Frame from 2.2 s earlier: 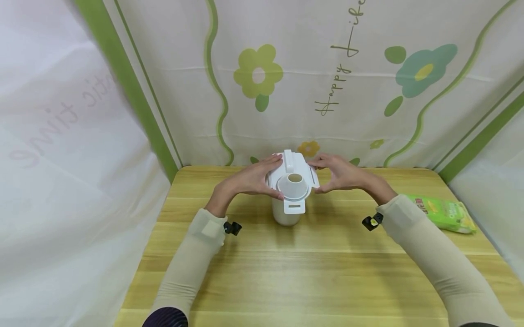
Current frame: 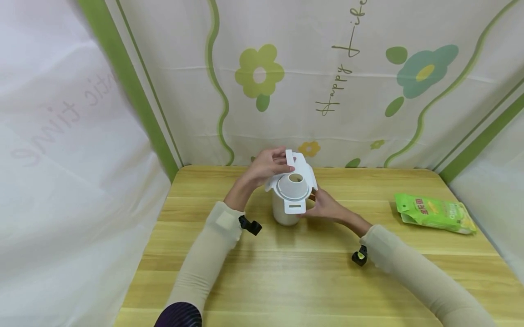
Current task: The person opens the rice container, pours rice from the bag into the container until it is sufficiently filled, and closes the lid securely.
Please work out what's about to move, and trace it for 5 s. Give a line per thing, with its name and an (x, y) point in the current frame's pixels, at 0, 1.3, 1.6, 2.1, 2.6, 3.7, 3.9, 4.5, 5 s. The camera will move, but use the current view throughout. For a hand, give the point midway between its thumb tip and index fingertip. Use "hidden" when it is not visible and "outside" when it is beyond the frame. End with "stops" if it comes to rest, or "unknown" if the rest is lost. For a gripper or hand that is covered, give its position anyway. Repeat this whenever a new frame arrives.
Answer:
white container lid with spout cap: (292, 179) (290, 176) (284, 173) (264, 168) (241, 166) (213, 180) (210, 183) (207, 189) (207, 191)
left hand: (291, 158) (289, 155) (284, 151) (260, 146) (236, 145) (209, 162) (207, 165) (205, 172) (205, 174)
right hand: (299, 196) (296, 198) (297, 196) (298, 195) (299, 195) (299, 194) (299, 194) (301, 194) (311, 193)

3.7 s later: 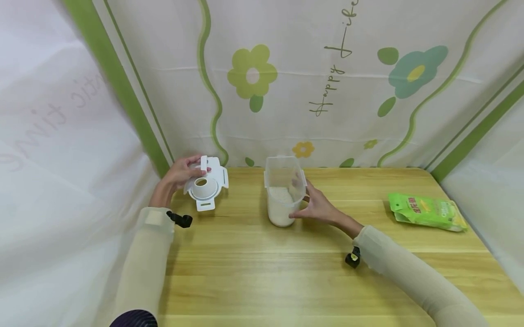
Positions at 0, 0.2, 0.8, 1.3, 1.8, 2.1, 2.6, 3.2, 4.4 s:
white container lid with spout cap: (206, 182) (204, 185) (200, 190) stops
left hand: (203, 164) (200, 167) (199, 174) (199, 176) (198, 170) (198, 163) unknown
right hand: (293, 194) (293, 194) (295, 195) (305, 194) (316, 195) (322, 194) (336, 193) (354, 192) (388, 191)

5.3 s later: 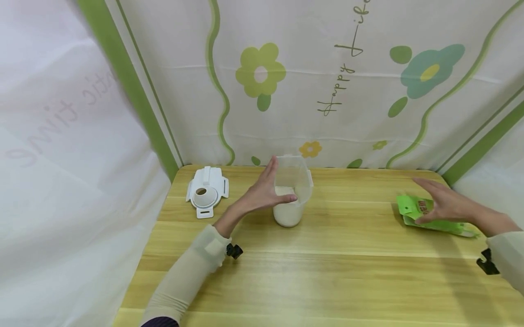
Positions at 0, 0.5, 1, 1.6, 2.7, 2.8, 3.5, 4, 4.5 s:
green rice bag: (431, 216) (431, 216) (433, 214) (435, 214) (437, 214) (437, 214) (438, 211) (435, 204) (428, 198)
right hand: (418, 199) (427, 210) (434, 217) (435, 218) (441, 218) (443, 217) (445, 212) (440, 206) (430, 201)

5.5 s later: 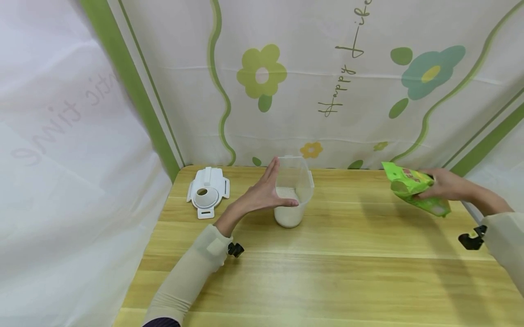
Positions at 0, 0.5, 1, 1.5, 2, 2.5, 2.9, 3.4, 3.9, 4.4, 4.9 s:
green rice bag: (413, 187) (403, 182) (390, 177) (375, 173) (363, 170) (353, 166) (345, 165) (337, 163) (332, 162) (325, 162) (320, 161)
right hand: (416, 189) (405, 183) (393, 181) (379, 178) (367, 174) (358, 172) (352, 169) (346, 167) (342, 165) (338, 164) (337, 162)

